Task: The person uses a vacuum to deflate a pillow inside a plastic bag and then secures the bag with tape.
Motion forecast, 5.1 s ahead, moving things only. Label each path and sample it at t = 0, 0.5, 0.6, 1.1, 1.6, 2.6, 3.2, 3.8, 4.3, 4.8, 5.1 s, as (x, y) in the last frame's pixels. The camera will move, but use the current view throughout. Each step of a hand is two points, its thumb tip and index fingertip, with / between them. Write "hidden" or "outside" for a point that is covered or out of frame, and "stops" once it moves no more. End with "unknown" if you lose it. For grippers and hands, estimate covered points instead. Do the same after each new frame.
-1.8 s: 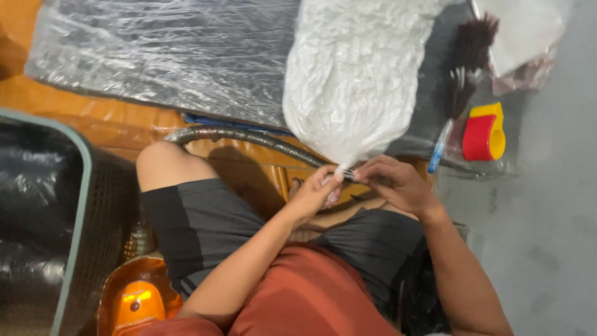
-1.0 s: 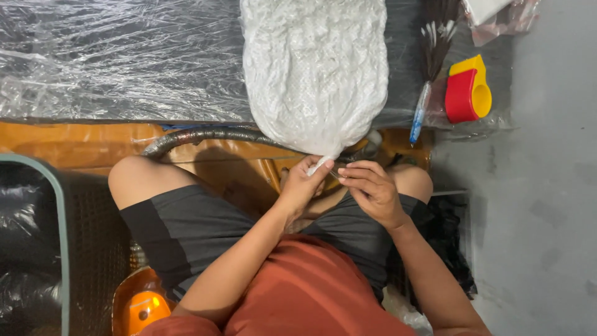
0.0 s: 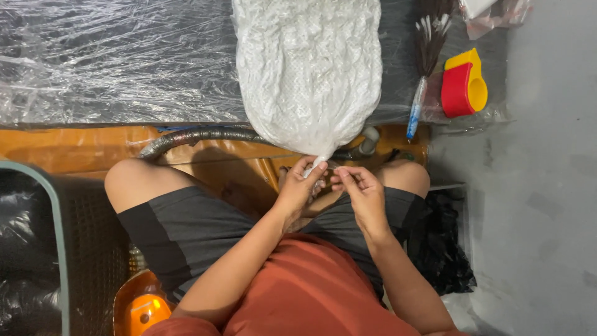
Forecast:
white pillow in clear plastic bag: (310, 67) (310, 68) (310, 67) (308, 63) (309, 45) (310, 27) (311, 32) (311, 34) (313, 32) (313, 30) (319, 27)
left hand: (324, 162)/(323, 159) (327, 163)/(324, 160) (327, 164)/(324, 160) (325, 165)/(323, 161) (324, 162)/(322, 160) (325, 161)/(325, 161) (333, 164)/(322, 167) (329, 160)/(327, 171) (325, 158)/(322, 180) (317, 184)/(304, 153) (341, 236)/(350, 227)
right hand: (342, 170)/(341, 168) (345, 170)/(344, 162) (345, 170)/(353, 157) (339, 169)/(335, 161) (335, 167)/(340, 176) (328, 168)/(334, 170) (336, 166)/(336, 157) (338, 166)/(341, 157) (330, 165)/(328, 149) (324, 161)/(323, 150) (336, 152)/(338, 142)

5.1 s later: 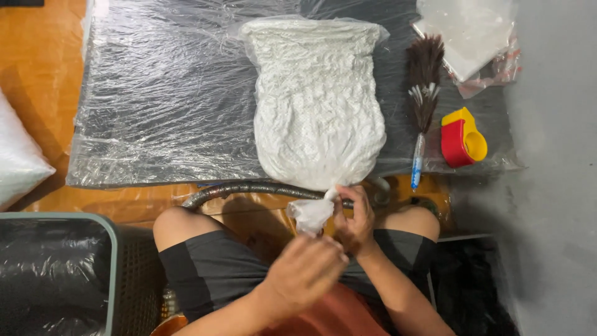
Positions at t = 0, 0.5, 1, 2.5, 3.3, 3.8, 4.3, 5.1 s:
white pillow in clear plastic bag: (317, 103) (319, 94) (317, 86) (314, 76) (313, 76) (312, 70) (301, 99) (302, 105)
left hand: (337, 270)/(345, 262) (307, 170)/(335, 154) (312, 146)/(322, 125) (334, 140)/(328, 116) (322, 153)/(323, 119) (324, 144)/(321, 105) (325, 166)/(315, 123) (308, 177)/(312, 118)
right hand: (338, 198)/(339, 189) (335, 173)/(338, 163) (314, 175)/(308, 155) (329, 137)/(328, 121) (328, 130)/(339, 93) (332, 144)/(330, 96) (332, 165)/(331, 118) (323, 168)/(319, 128)

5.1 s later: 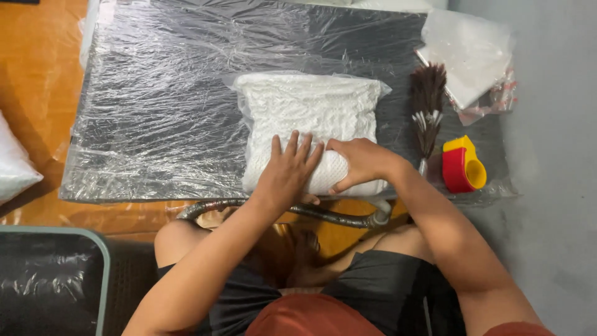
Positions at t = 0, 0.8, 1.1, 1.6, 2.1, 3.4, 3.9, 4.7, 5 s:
white pillow in clear plastic bag: (312, 133) (314, 116) (312, 118) (310, 118) (308, 107) (314, 93) (314, 98) (316, 92) (316, 86)
left hand: (315, 204)/(322, 146) (324, 166)/(312, 117) (335, 163)/(315, 121) (325, 167)/(309, 125) (330, 144)/(309, 115) (331, 60)/(308, 83) (328, 68)/(306, 77) (320, 50)/(296, 53) (323, 45)/(298, 55)
right hand: (332, 197)/(327, 154) (338, 158)/(320, 130) (338, 162)/(320, 129) (328, 164)/(330, 122) (326, 123)/(324, 103) (327, 62)/(324, 75) (333, 70)/(332, 84) (317, 39)/(322, 54) (302, 36)/(321, 54)

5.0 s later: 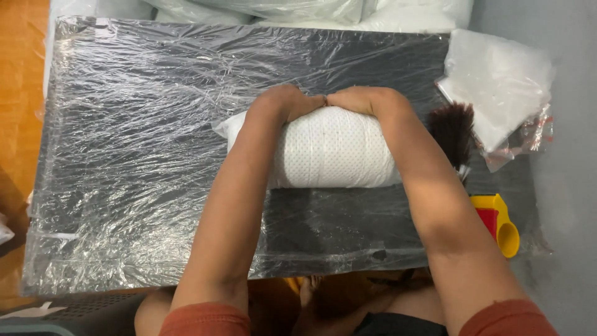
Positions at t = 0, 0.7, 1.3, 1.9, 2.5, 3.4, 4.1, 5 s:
white pillow in clear plastic bag: (322, 147) (318, 167) (324, 200) (324, 193) (327, 214) (333, 231) (335, 218) (337, 219)
left hand: (331, 100)/(298, 101) (314, 150)/(301, 142) (337, 202)/(331, 139) (326, 171)/(323, 152) (339, 264)/(327, 181) (336, 272)/(332, 210) (342, 264)/(345, 216) (344, 264)/(352, 228)
right hand: (304, 101)/(328, 106) (334, 144)/(344, 131) (341, 215)/(349, 185) (342, 212)/(344, 179) (341, 226)/(343, 198) (341, 271)/(344, 208) (343, 253)/(348, 212) (344, 255)/(355, 212)

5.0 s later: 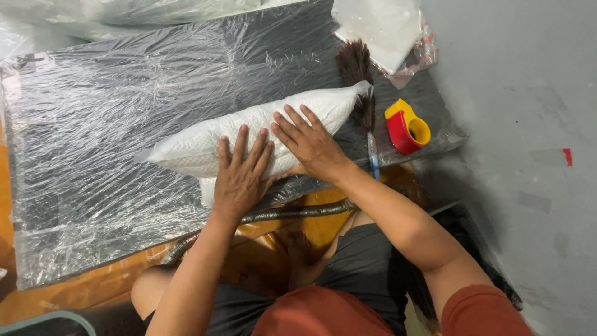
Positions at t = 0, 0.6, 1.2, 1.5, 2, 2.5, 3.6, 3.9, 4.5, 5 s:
white pillow in clear plastic bag: (263, 140) (261, 141) (263, 141) (260, 142) (257, 147) (247, 153) (247, 154) (251, 151) (253, 146) (251, 140)
red and yellow tape dispenser: (406, 128) (406, 128) (407, 121) (432, 100) (356, 67) (269, 110) (272, 119) (276, 118) (263, 123) (253, 139)
left hand: (282, 176)/(274, 141) (277, 179)/(277, 144) (277, 178)/(279, 145) (282, 174)/(278, 143) (279, 174)/(276, 144) (276, 176)/(273, 146) (280, 178)/(276, 145) (280, 179)/(275, 143) (283, 180)/(254, 131) (281, 178)/(242, 127)
right hand: (285, 175)/(271, 127) (298, 161)/(300, 117) (397, 136)/(413, 138) (440, 99)/(446, 116) (376, 27)/(372, 47) (265, 81)/(267, 91) (260, 87)/(273, 104) (262, 87)/(277, 102) (253, 98)/(262, 114) (233, 130)/(244, 145)

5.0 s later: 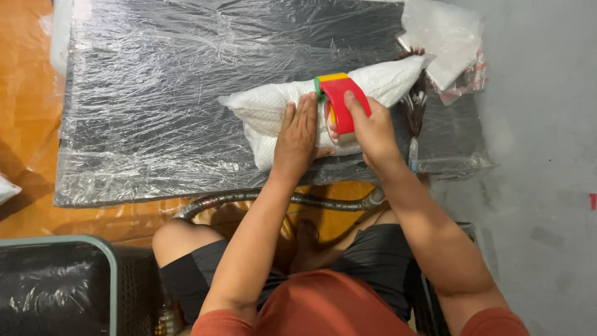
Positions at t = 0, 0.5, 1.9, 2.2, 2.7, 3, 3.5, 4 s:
white pillow in clear plastic bag: (315, 114) (319, 109) (333, 129) stops
red and yellow tape dispenser: (343, 106) (350, 158) (343, 205) (347, 202) (349, 203) (347, 205) stops
left hand: (329, 158)/(315, 98) (322, 156)/(326, 91) (342, 171)/(341, 140) (340, 170)/(340, 138) (340, 170)/(341, 140) (339, 171)/(342, 142) (334, 172)/(341, 139) (341, 170)/(341, 141)
right hand: (332, 92)/(330, 110) (349, 159)/(346, 171) (345, 203)/(340, 211) (344, 195)/(338, 204) (348, 192)/(343, 201) (341, 193)/(337, 204) (337, 198)/(335, 210) (342, 194)/(339, 205)

